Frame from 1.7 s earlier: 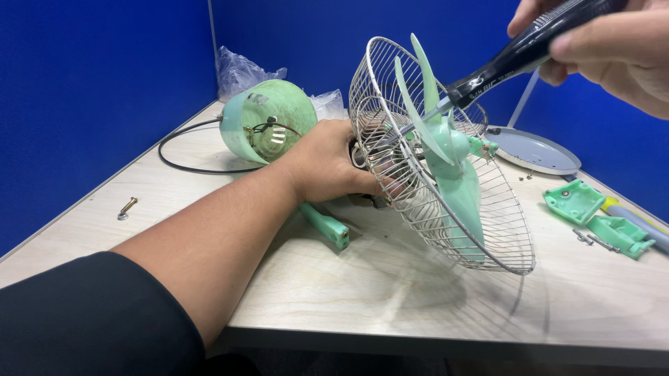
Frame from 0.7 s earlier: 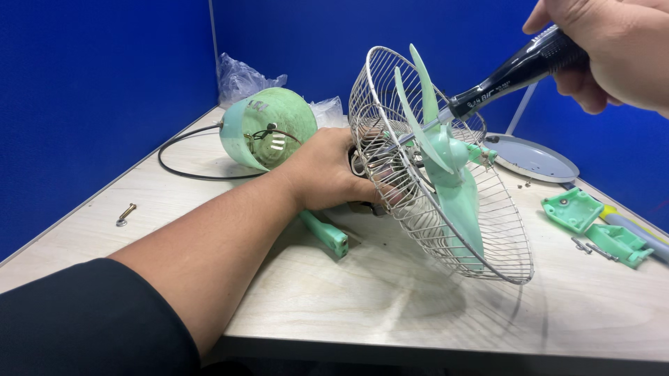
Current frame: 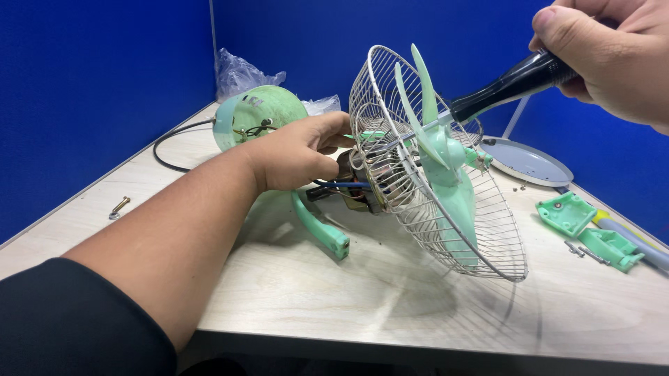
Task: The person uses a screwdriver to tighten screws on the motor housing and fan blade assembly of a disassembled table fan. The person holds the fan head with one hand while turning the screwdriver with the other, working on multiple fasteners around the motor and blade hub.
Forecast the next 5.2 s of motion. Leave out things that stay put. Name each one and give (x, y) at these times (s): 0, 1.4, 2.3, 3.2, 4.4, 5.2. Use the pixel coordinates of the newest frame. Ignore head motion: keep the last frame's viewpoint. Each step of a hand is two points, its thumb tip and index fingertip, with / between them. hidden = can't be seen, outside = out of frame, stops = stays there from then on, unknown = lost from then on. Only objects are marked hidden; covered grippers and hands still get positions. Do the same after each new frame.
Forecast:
left hand: (343, 177)/(373, 138) (341, 172)/(345, 168) (340, 173)/(344, 167) (359, 164)/(358, 164) (352, 166)/(352, 164) (148, 231)/(153, 223)
right hand: (550, 19)/(547, 48) (556, 17)/(538, 36) (545, 42)/(537, 40) (570, 25)/(549, 49) (562, 23)/(551, 64) (547, 28)/(536, 70)

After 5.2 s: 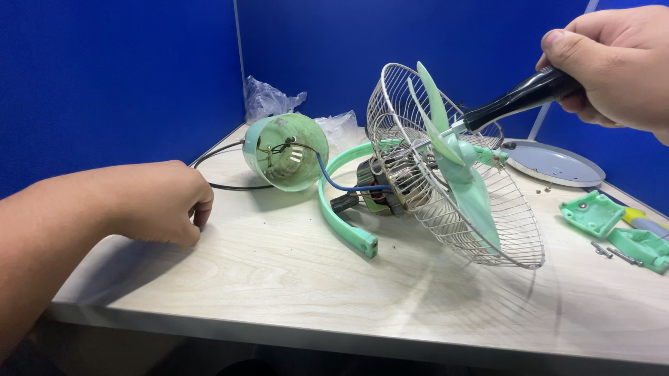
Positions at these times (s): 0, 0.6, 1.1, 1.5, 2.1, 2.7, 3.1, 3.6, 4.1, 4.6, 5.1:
black-handled screwdriver: (512, 102) (516, 105) (515, 106) (519, 107) (516, 107) (527, 102) (524, 93) (527, 89) (525, 91) (531, 100) (530, 93)
brass bolt: (171, 210) (175, 207) hidden hidden hidden (153, 210) stops
left hand: (184, 238)/(188, 231) (165, 222)/(179, 205) (158, 218)/(172, 221) (145, 214)/(168, 218) (197, 189)/(200, 176) (370, 170)/(371, 167) (374, 170)/(369, 173) (389, 173)/(372, 178) (391, 172)/(375, 180) (392, 169)/(369, 165) (393, 166)/(387, 159)
right hand: (551, 37)/(545, 76) (554, 39)/(549, 79) (561, 35)/(555, 76) (562, 39)/(559, 77) (564, 38)/(557, 80) (565, 42)/(557, 82) (571, 48)/(561, 57) (571, 59)/(564, 44) (577, 55)/(568, 42) (581, 47)/(578, 65) (584, 66)/(571, 45)

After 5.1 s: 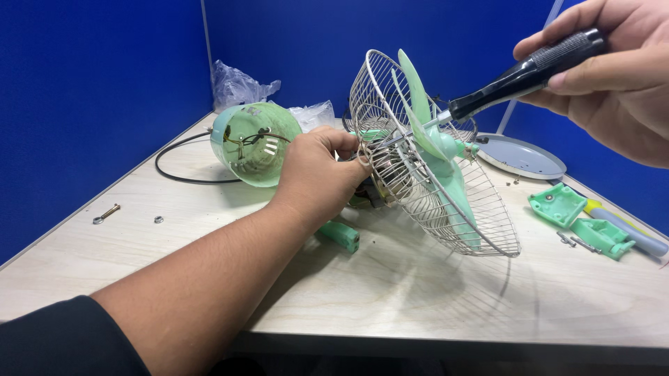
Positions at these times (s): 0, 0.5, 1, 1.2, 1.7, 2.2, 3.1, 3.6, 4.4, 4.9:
black-handled screwdriver: (504, 87) (510, 86) (510, 81) (509, 78) (517, 80) (518, 81) (523, 89) (528, 97) (537, 118) (548, 113)
fan head with wire guard, green blades and motor: (423, 164) (428, 164) (430, 163) (430, 163) (430, 164) (429, 161) (429, 168) (431, 168) (431, 165) (437, 166)
left hand: (372, 159)/(365, 152) (372, 159)/(365, 154) (374, 156)/(366, 155) (373, 160)/(364, 160) (375, 162)/(364, 162) (373, 156)/(365, 158) (380, 165)/(371, 164) (376, 168)/(350, 150) (379, 160)/(369, 152) (375, 162)/(377, 163)
right hand: (554, 62)/(542, 41) (563, 40)/(551, 43) (568, 43)/(562, 25) (567, 46)/(555, 19) (565, 22)/(559, 40) (567, 28)/(562, 37) (580, 29)/(576, 33) (589, 42)/(595, 35) (595, 84)/(608, 71) (608, 75)/(619, 62)

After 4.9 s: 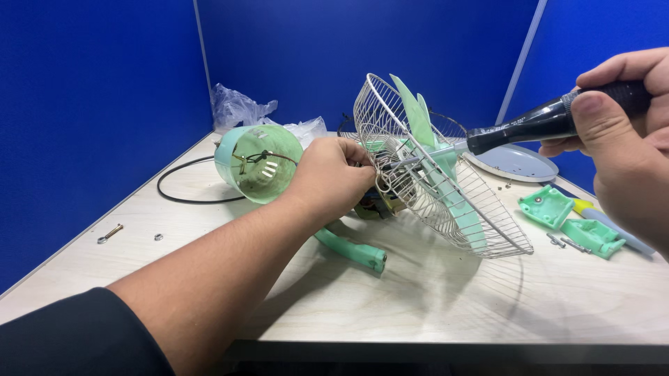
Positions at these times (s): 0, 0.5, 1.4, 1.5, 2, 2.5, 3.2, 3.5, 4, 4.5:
black-handled screwdriver: (531, 125) (528, 132) (527, 128) (526, 119) (505, 94) (493, 87) (497, 100) (497, 103) (498, 105) (496, 99)
left hand: (368, 175)/(370, 176) (373, 174)/(372, 170) (381, 172)/(374, 171) (380, 172)/(373, 172) (381, 173)/(370, 175) (377, 174)/(369, 172) (380, 174)/(370, 174) (381, 176)/(371, 173) (381, 180)/(343, 166) (379, 175)/(360, 169)
right hand: (584, 90)/(594, 77) (576, 91)/(589, 86) (569, 116)/(590, 95) (561, 102)/(578, 82) (536, 70)/(539, 56) (519, 59)/(519, 45) (527, 77)/(533, 53) (528, 98)/(537, 59) (545, 65)/(535, 58) (538, 52)/(540, 38)

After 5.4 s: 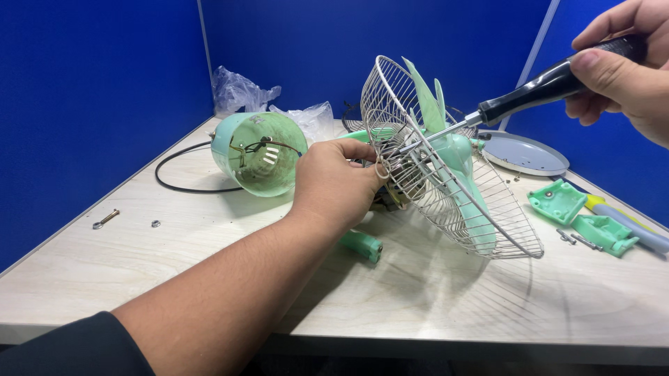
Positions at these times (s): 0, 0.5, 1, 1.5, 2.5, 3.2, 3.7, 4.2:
black-handled screwdriver: (529, 94) (544, 110) (540, 146) (542, 159) (533, 169) (525, 173) (523, 171) (524, 183)
fan head with wire guard, green blades and motor: (439, 167) (443, 165) (444, 183) stops
brass bolt: hidden hidden hidden (177, 223) (152, 226) stops
left hand: (388, 166)/(378, 159) (382, 164)/(382, 161) (302, 186)/(304, 187) (170, 231)/(160, 224) (127, 223)/(100, 198) (108, 247)/(72, 223) (108, 226)/(97, 206) (95, 219)/(97, 197)
right hand: (579, 48)/(585, 41) (602, 73)/(603, 66) (603, 128)/(598, 122) (600, 141)/(593, 143) (591, 163)/(585, 166) (587, 163)/(577, 164) (582, 164)/(572, 169) (583, 190)/(568, 194)

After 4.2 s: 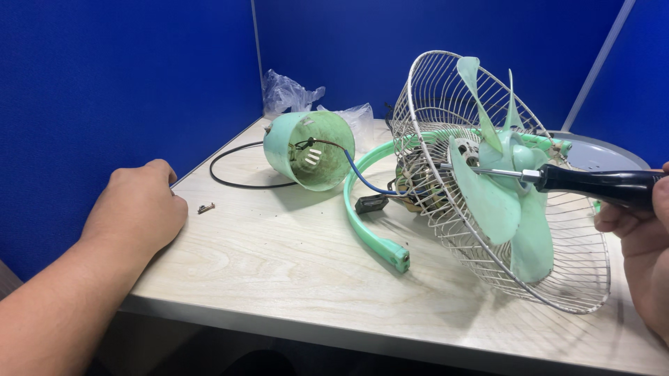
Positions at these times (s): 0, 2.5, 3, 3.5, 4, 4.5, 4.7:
black-handled screwdriver: (591, 184) hidden hidden (601, 181) (607, 182) (625, 137) (631, 123)
fan head with wire guard, green blades and motor: (488, 183) (488, 183) (488, 183) (488, 183) (488, 183) (496, 168) (505, 162)
brass bolt: hidden (178, 200) hidden hidden hidden (188, 188) (188, 188)
left hand: (166, 198)/(167, 179) (190, 204)/(188, 181) (210, 214)/(197, 211) (197, 209)/(184, 214) (258, 200)/(250, 192) (429, 136)/(424, 153) (435, 126)/(425, 149)

